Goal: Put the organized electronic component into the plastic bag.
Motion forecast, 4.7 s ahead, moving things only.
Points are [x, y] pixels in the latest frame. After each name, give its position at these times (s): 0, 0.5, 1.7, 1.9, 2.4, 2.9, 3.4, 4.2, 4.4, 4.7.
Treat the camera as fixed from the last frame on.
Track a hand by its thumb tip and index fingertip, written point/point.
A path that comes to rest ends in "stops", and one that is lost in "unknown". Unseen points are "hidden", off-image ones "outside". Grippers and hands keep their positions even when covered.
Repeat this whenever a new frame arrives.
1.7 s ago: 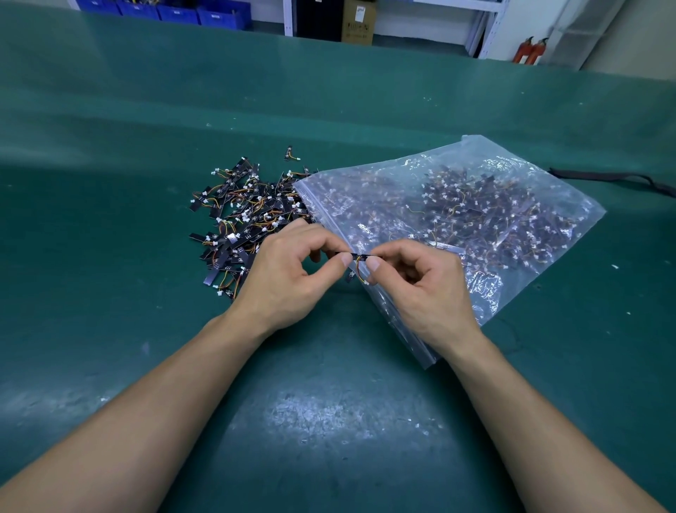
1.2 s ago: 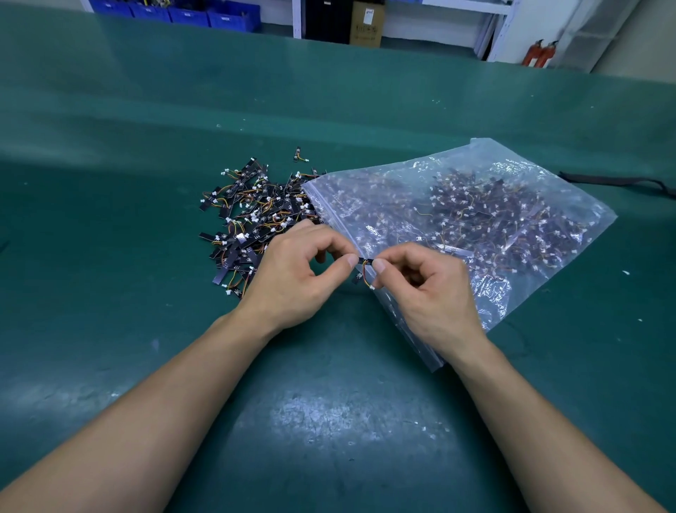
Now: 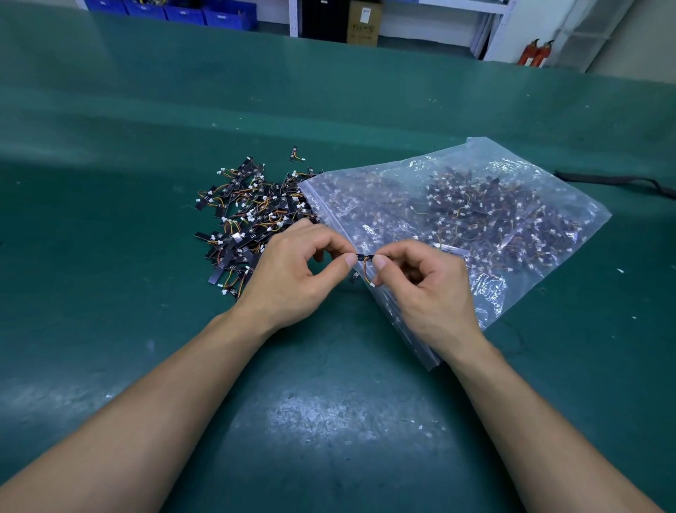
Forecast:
small black wired component: [364, 259] [364, 261] [368, 259] [366, 260] [366, 260] [362, 260] [364, 262] [363, 264] [362, 265] [352, 249]
left hand: [351, 254]/[353, 259] [348, 256]/[348, 263] [357, 258]/[351, 261] [356, 262]/[353, 261] [357, 259]/[352, 260] [354, 260]/[348, 262] [350, 259]/[346, 265] [350, 263]/[348, 268] [349, 262]/[347, 269] [335, 247]/[335, 254]
right hand: [377, 256]/[373, 265] [374, 258]/[371, 269] [372, 263]/[372, 263] [375, 262]/[371, 261] [371, 265]/[371, 262] [371, 263]/[368, 263] [372, 264]/[369, 267] [373, 263]/[370, 272] [374, 266]/[369, 270] [369, 282]/[373, 255]

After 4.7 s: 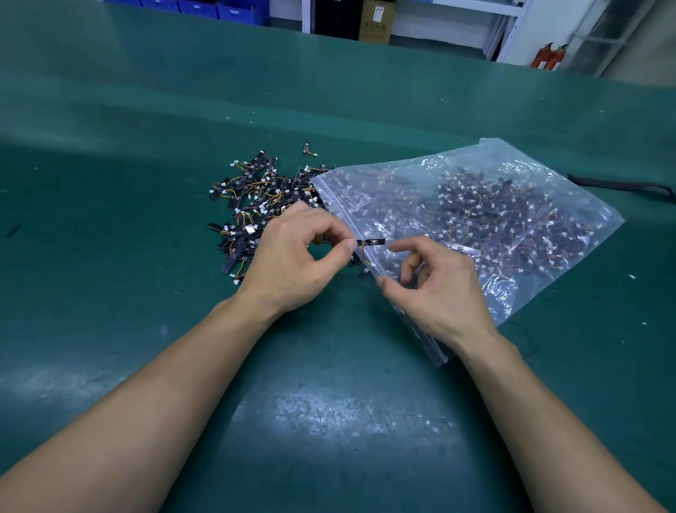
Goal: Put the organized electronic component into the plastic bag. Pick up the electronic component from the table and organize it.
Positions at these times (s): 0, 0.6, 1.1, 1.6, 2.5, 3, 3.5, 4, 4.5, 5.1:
clear plastic zip bag: [470, 231] [480, 222] [494, 219] [485, 221] [470, 229] stops
small black wired component: hidden hidden hidden hidden [342, 275] [352, 282] [367, 267] [364, 273] [371, 263] [375, 265]
left hand: [348, 241]/[348, 248] [354, 235]/[355, 235] [404, 225]/[412, 229] [399, 234]/[386, 235] [346, 263]/[339, 247] [348, 275]/[341, 268] [361, 260]/[358, 265] [366, 260]/[354, 270] [358, 258]/[351, 268] [364, 263]/[358, 271]
right hand: [380, 277]/[385, 250] [420, 245]/[419, 221] [430, 236]/[431, 210] [417, 246]/[418, 221] [393, 272]/[387, 255] [384, 277]/[382, 261] [379, 267]/[374, 271] [375, 276]/[368, 284] [380, 264]/[374, 277] [385, 262]/[376, 278]

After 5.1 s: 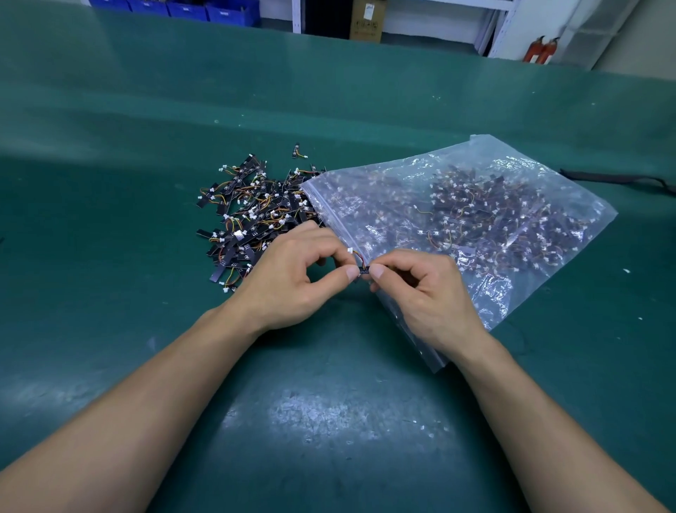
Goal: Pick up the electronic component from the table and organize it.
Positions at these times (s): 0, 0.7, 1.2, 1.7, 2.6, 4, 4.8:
left hand: [353, 267]/[348, 275] [353, 272]/[348, 281] [349, 267]/[344, 273] [348, 262]/[346, 266] [357, 262]/[347, 260] stops
right hand: [375, 266]/[366, 282] [364, 276]/[362, 291] [372, 267]/[366, 276] [368, 268]/[364, 266] [369, 267]/[367, 262] [368, 270]/[364, 265] [364, 275]/[370, 263]

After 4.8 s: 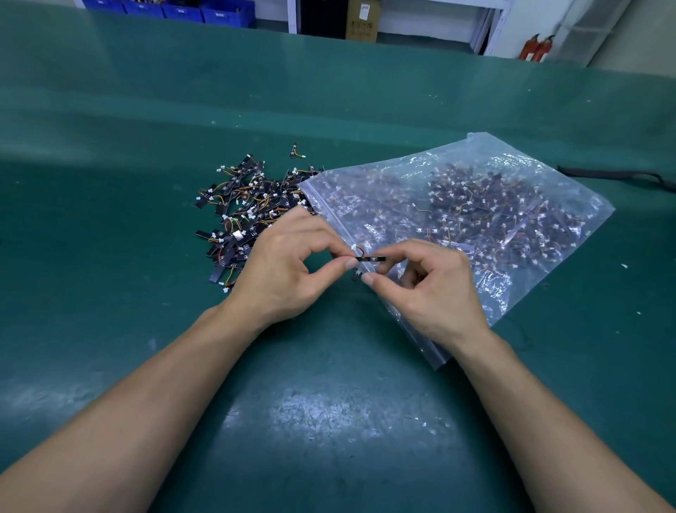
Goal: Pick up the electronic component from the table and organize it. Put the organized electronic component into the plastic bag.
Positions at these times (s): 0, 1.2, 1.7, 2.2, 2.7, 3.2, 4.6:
clear plastic zip bag: [458, 226] [473, 221] [488, 215] [480, 217] [462, 226] stops
right hand: [364, 273]/[370, 261] [402, 244]/[400, 236] [424, 234]/[418, 220] [413, 239]/[408, 232] [371, 278]/[375, 274] [373, 273]/[374, 275] [374, 269]/[374, 276]

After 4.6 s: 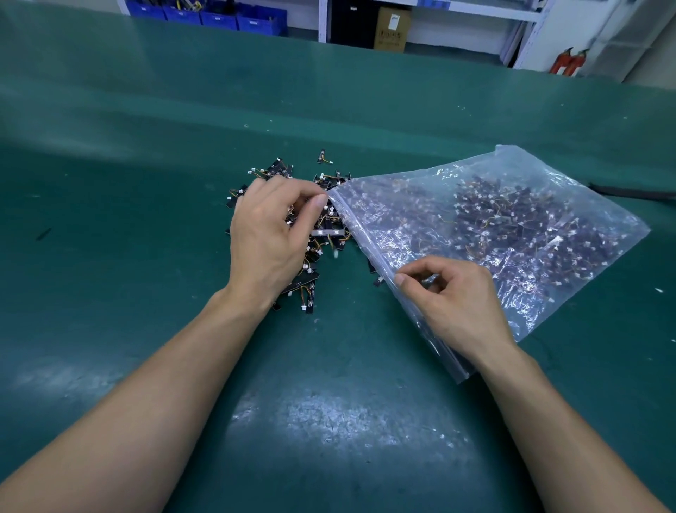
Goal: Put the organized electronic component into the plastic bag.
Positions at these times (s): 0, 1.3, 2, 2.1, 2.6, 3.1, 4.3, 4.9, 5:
small black wired component: [328, 232] [381, 273] [390, 267] stops
left hand: [316, 194]/[318, 199] [373, 257]/[385, 256] [381, 266]/[381, 275] [380, 266]/[381, 273] [382, 267]/[384, 269] stops

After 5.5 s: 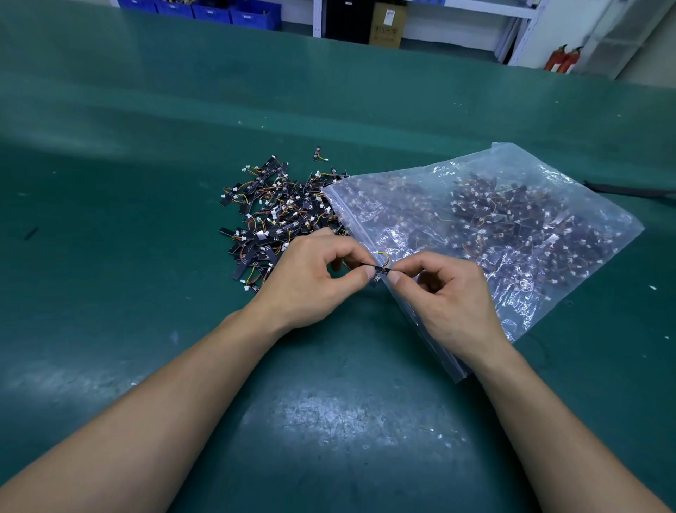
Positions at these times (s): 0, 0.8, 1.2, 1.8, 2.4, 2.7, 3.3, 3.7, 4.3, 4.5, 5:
right hand: [388, 275]/[389, 281] [392, 274]/[391, 282] [392, 274]/[390, 282] [391, 273]/[394, 273] [396, 270]/[397, 266] [393, 273]/[395, 265] [392, 272]/[393, 266] [390, 276]/[393, 272] [395, 273]/[396, 272] [395, 276]/[396, 273] [391, 277]/[390, 273]

